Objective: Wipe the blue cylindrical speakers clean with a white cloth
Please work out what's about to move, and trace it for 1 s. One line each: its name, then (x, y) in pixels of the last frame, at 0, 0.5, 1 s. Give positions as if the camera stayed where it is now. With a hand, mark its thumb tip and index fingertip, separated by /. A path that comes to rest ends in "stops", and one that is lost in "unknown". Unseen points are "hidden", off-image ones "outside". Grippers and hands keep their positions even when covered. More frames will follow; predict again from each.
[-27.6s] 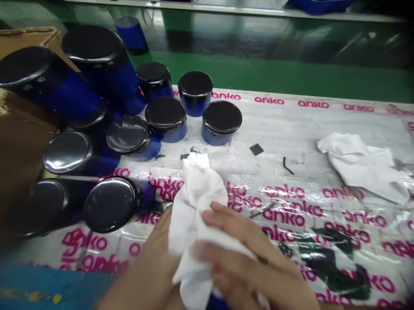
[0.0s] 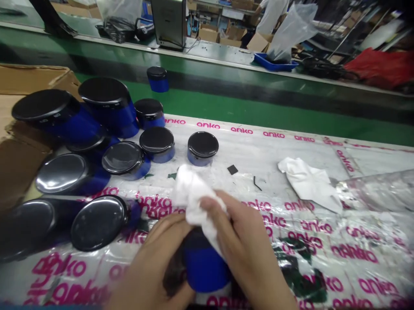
white cloth: (199, 200) (188, 211) (189, 198)
blue cylindrical speaker with black top: (204, 258) (202, 264) (206, 267)
left hand: (185, 264)/(205, 222) (190, 260)/(206, 220) (187, 272)/(207, 231)
right hand: (209, 195)/(206, 222) (192, 207)/(195, 230) (200, 199)/(195, 187)

